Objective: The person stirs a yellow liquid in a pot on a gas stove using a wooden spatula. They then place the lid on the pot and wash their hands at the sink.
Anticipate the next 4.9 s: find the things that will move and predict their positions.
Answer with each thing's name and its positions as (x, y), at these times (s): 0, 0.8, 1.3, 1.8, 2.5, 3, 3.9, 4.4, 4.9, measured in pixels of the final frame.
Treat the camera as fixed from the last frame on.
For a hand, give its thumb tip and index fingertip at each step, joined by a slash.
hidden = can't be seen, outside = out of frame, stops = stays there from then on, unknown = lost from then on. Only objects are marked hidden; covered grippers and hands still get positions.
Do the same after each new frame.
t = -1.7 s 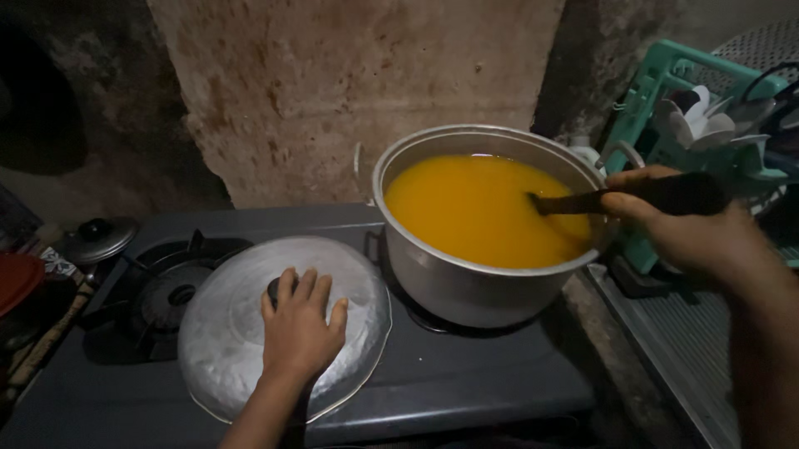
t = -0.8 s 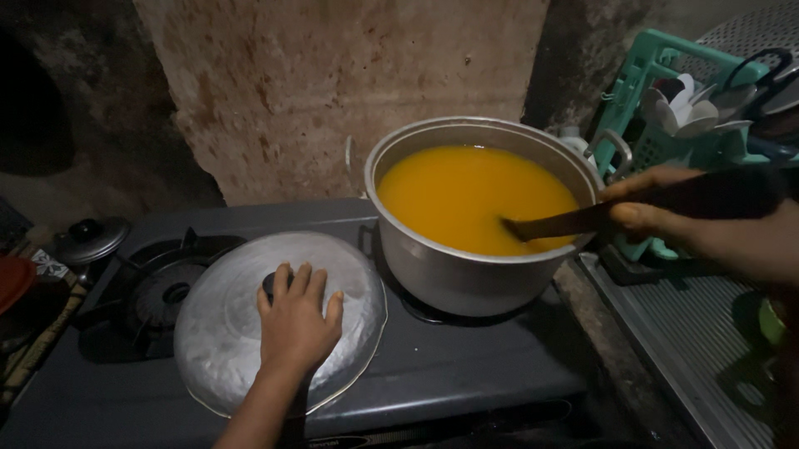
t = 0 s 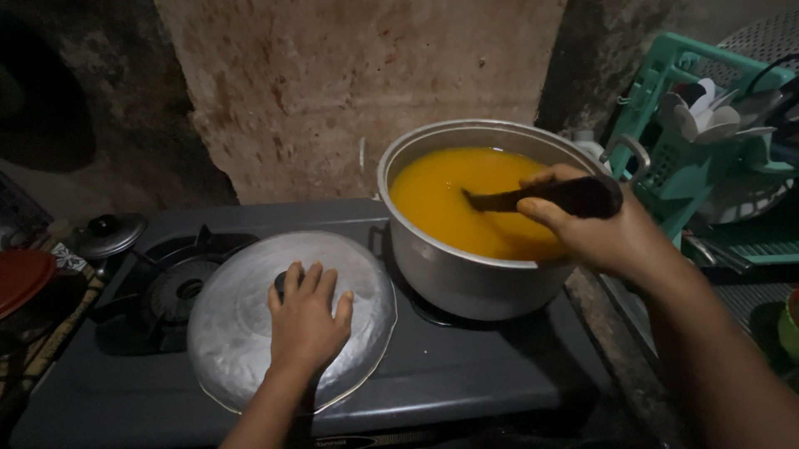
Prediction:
dark wooden spatula: (522, 198) (627, 207) (597, 225) (530, 227) (514, 194) (589, 191) (620, 220) (535, 228) (516, 200)
right hand: (522, 205)/(527, 190) (634, 202)/(647, 190) (597, 222)/(607, 209) (529, 230)/(547, 217) (514, 197)/(520, 183) (600, 192)/(605, 177) (628, 212)/(633, 203) (537, 227)/(548, 214) (516, 201)/(517, 191)

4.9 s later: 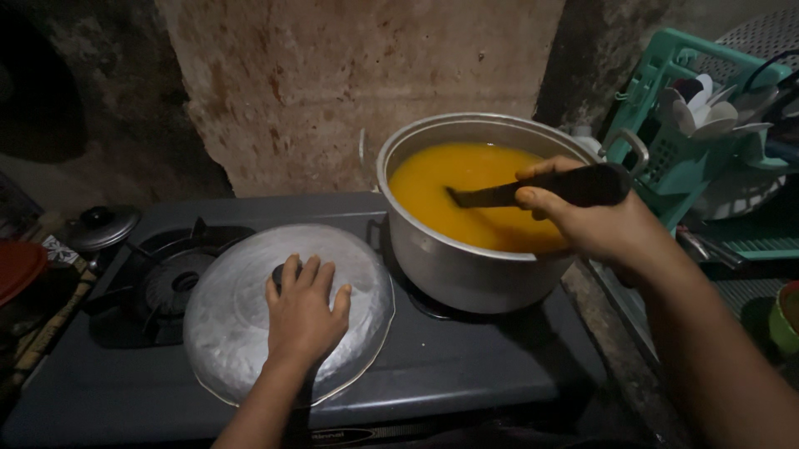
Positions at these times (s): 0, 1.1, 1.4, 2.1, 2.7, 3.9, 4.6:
dark wooden spatula: (517, 193) (633, 204) (616, 207) (540, 217) (513, 201) (625, 207) (553, 220)
right hand: (518, 194)/(518, 184) (640, 195)/(648, 184) (619, 201)/(629, 191) (543, 215)/(552, 207) (517, 201)/(520, 190) (634, 202)/(645, 191) (561, 221)/(572, 212)

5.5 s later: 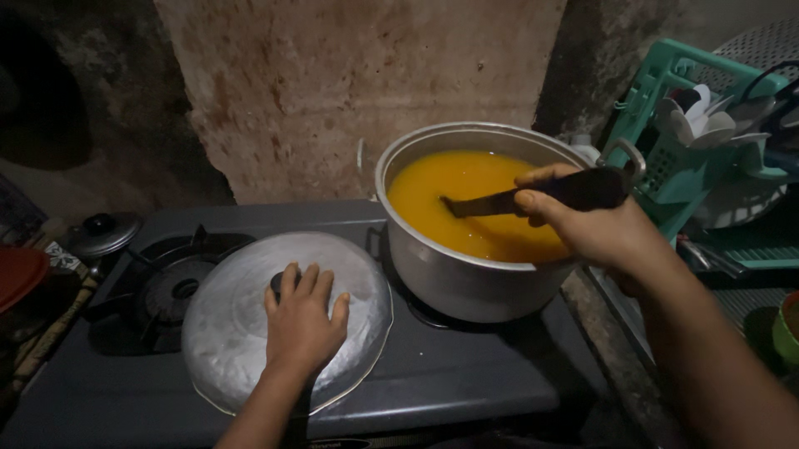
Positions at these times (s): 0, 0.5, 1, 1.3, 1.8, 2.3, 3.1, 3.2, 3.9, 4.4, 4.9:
dark wooden spatula: (512, 201) (564, 192) (627, 208) (623, 215) (555, 231) (509, 217) (576, 194) (591, 198) (619, 216) (553, 227) (502, 222)
right hand: (516, 195)/(519, 190) (578, 194)/(578, 182) (636, 201)/(644, 195) (632, 209)/(641, 199) (571, 231)/(576, 223) (511, 213)/(513, 202) (589, 195)/(591, 179) (602, 196)/(605, 182) (633, 212)/(637, 197) (560, 223)/(568, 214) (502, 221)/(507, 209)

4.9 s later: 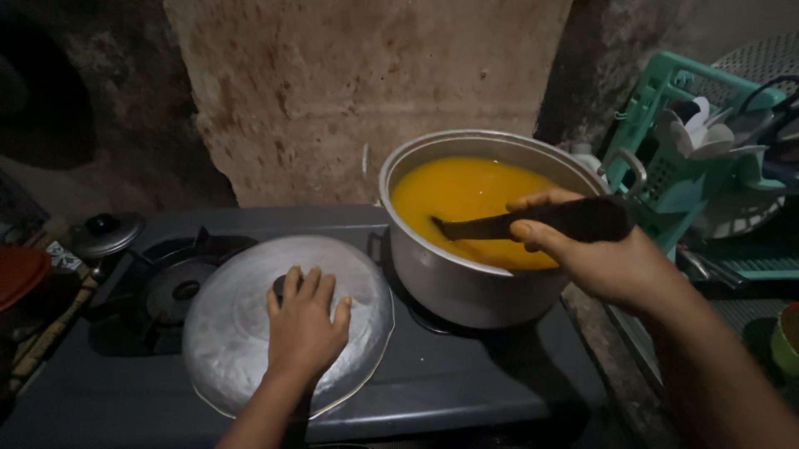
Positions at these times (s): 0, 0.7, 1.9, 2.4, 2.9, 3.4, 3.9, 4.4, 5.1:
dark wooden spatula: (507, 227) (548, 202) (593, 233) (506, 221) (542, 202) (606, 210) (600, 234) (506, 234) (517, 207)
right hand: (507, 226)/(512, 214) (558, 203)/(562, 189) (614, 219)/(614, 215) (507, 218)/(513, 208) (551, 201)/(556, 186) (616, 203)/(622, 194) (602, 228)/(611, 217) (509, 232)/(521, 227) (527, 211)/(538, 195)

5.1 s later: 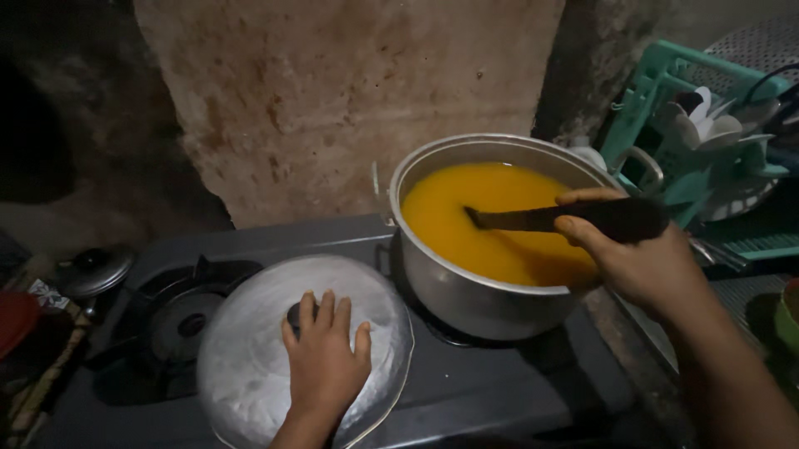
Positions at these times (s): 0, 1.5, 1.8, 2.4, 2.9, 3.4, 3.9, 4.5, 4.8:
dark wooden spatula: (547, 220) (587, 243) (559, 256) (539, 254) (575, 221) (662, 232) (638, 247) (570, 263) (551, 264)
right hand: (561, 224)/(567, 205) (597, 235)/(597, 237) (567, 250)/(567, 250) (553, 250)/(552, 248) (590, 219)/(586, 212) (682, 225)/(679, 221) (661, 250)/(648, 249) (585, 257)/(578, 254) (565, 257)/(558, 254)

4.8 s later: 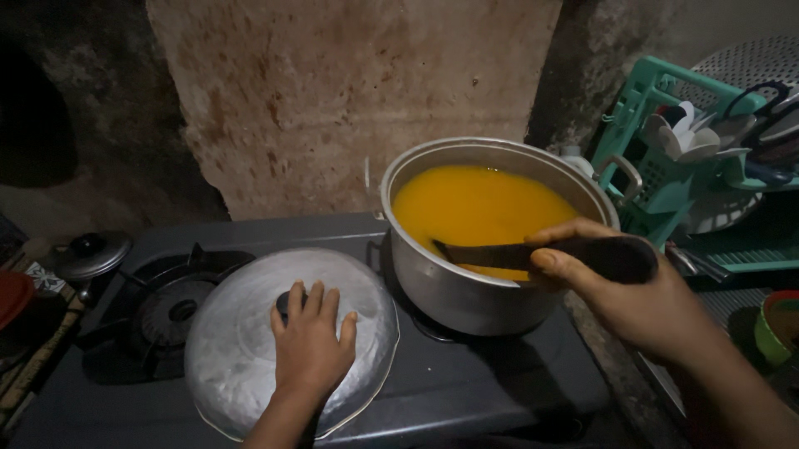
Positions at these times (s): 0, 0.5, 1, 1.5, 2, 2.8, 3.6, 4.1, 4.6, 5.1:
dark wooden spatula: (522, 256) (527, 226) (608, 221) (629, 234) (581, 245) (556, 255) (622, 234) (592, 227) (553, 232) (518, 238)
right hand: (534, 248)/(530, 248) (543, 228)/(542, 220) (632, 218)/(632, 212) (647, 224)/(644, 224) (600, 242)/(593, 241) (582, 238)/(575, 243) (647, 219)/(644, 218) (601, 221)/(606, 222) (570, 226)/(568, 223) (530, 223)/(528, 230)

